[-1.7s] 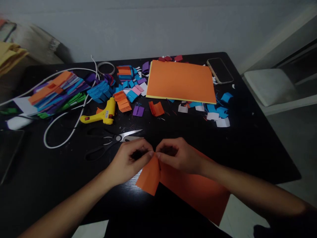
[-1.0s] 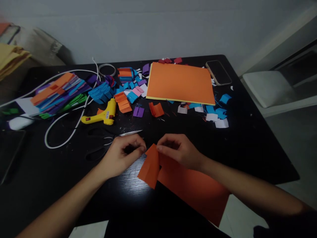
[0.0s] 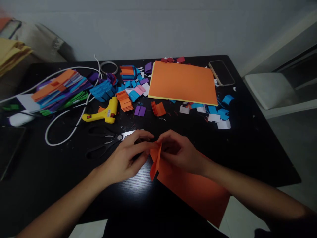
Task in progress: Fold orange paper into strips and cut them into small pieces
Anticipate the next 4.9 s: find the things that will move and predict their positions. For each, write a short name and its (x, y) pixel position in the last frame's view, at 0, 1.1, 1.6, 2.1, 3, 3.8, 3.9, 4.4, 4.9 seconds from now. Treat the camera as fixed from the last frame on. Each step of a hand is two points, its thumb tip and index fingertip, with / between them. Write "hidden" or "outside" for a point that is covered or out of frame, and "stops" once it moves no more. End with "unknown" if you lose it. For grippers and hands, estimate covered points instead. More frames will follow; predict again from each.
folded orange paper strip: (156, 159) (160, 164) (158, 172) (159, 173) (154, 159) (156, 161) (156, 162) (161, 172) (164, 173)
left hand: (145, 150)/(160, 148) (144, 177)/(155, 187) (141, 153)/(147, 150) (151, 150)/(149, 147) (149, 145)/(148, 143) (149, 148)/(147, 146) (150, 149)/(147, 148) (149, 153)/(150, 152) (151, 154)/(154, 153)
right hand: (157, 153)/(158, 144) (157, 157)/(160, 149) (157, 158)/(154, 155) (157, 162)/(153, 154) (166, 153)/(153, 144) (162, 144)/(152, 148) (158, 149)/(153, 149) (157, 154)/(153, 152) (159, 152)/(156, 151)

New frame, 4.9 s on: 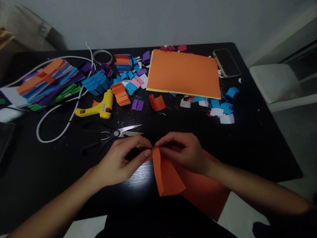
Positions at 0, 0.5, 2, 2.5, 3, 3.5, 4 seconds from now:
folded orange paper strip: (163, 171) (166, 175) (160, 163) (151, 163) (143, 158) (151, 160) (154, 157)
left hand: (149, 151)/(153, 150) (149, 156)/(152, 155) (147, 149)/(150, 148) (145, 142)/(147, 141) (147, 147)/(146, 137) (147, 151)/(151, 146) (147, 153)/(146, 150)
right hand: (158, 148)/(155, 148) (159, 152)/(157, 150) (158, 149)/(157, 141) (161, 145)/(156, 136) (158, 150)/(155, 142) (158, 149)/(155, 144) (157, 154)/(158, 151)

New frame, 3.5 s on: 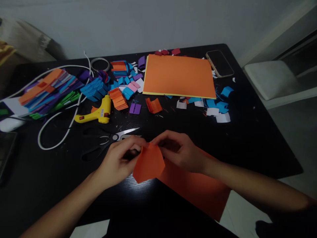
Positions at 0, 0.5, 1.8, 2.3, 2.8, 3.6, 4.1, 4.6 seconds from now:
folded orange paper strip: (149, 163) (152, 159) (152, 149) stops
left hand: (145, 154)/(149, 149) (145, 155)/(144, 152) (151, 150)/(152, 144) (154, 153)/(152, 144) (152, 151)/(149, 146) (153, 153)/(152, 140) stops
right hand: (156, 151)/(153, 146) (155, 156)/(156, 153) (153, 153)/(157, 146) (152, 156)/(156, 145) (152, 155)/(154, 143) stops

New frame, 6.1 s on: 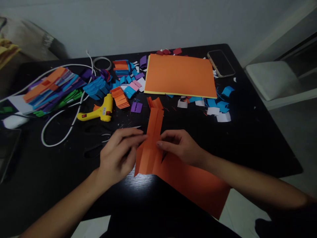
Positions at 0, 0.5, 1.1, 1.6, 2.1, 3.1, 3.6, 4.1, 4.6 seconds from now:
folded orange paper strip: (151, 146) (154, 142) (156, 144) (155, 144) (158, 144) (159, 144) (159, 143) (162, 149) (155, 141)
left hand: (136, 143)/(147, 138) (152, 145)/(151, 148) (148, 142)/(150, 146) (152, 146)/(150, 152) (147, 145)/(149, 148) (153, 149)/(152, 152) (150, 144)/(150, 145) (141, 137)/(142, 130) (146, 138)/(139, 129)
right hand: (154, 147)/(158, 146) (153, 149)/(153, 144) (153, 147)/(152, 144) (152, 151)/(152, 147) (153, 147)/(152, 146) (153, 146)/(152, 145) (154, 147)/(154, 145) (165, 148)/(156, 150) (164, 132)/(154, 126)

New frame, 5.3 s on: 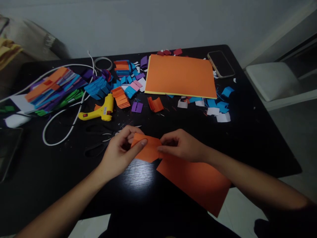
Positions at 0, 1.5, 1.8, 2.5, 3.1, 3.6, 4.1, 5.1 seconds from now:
folded orange paper strip: (153, 149) (151, 151) (150, 154) (150, 154) (154, 142) (154, 145) (154, 139) (154, 148)
left hand: (150, 141)/(143, 139) (148, 147)/(149, 140) (151, 144)/(148, 145) (146, 139)/(143, 144) (151, 144)/(148, 134) (153, 148)/(149, 138) (152, 150)/(148, 135) (148, 147)/(148, 149)
right hand: (154, 152)/(162, 154) (153, 151)/(153, 151) (154, 152)/(153, 151) (154, 152)/(155, 152) (159, 138)/(163, 127) (154, 147)/(154, 138) (154, 143)/(155, 138) (161, 143)/(155, 142)

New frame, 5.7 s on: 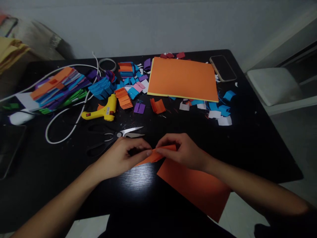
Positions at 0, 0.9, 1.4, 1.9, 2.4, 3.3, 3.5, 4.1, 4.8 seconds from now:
folded orange paper strip: (155, 155) (154, 147) (156, 151) (161, 162) (157, 157) (157, 159) (157, 155) (139, 117) (136, 124)
left hand: (153, 152)/(153, 155) (153, 143)/(151, 148) (154, 147)/(150, 151) (150, 147)/(157, 149) (151, 149)/(153, 143) (154, 145)/(154, 146) (153, 139)/(153, 140) (130, 87)/(133, 98) (130, 94)/(132, 103)
right hand: (155, 150)/(156, 151) (156, 149)/(155, 142) (156, 150)/(158, 145) (161, 146)/(158, 144) (157, 149)/(160, 143) (155, 144)/(155, 144) (156, 139)/(154, 138) (136, 79)/(141, 88) (144, 97)/(149, 100)

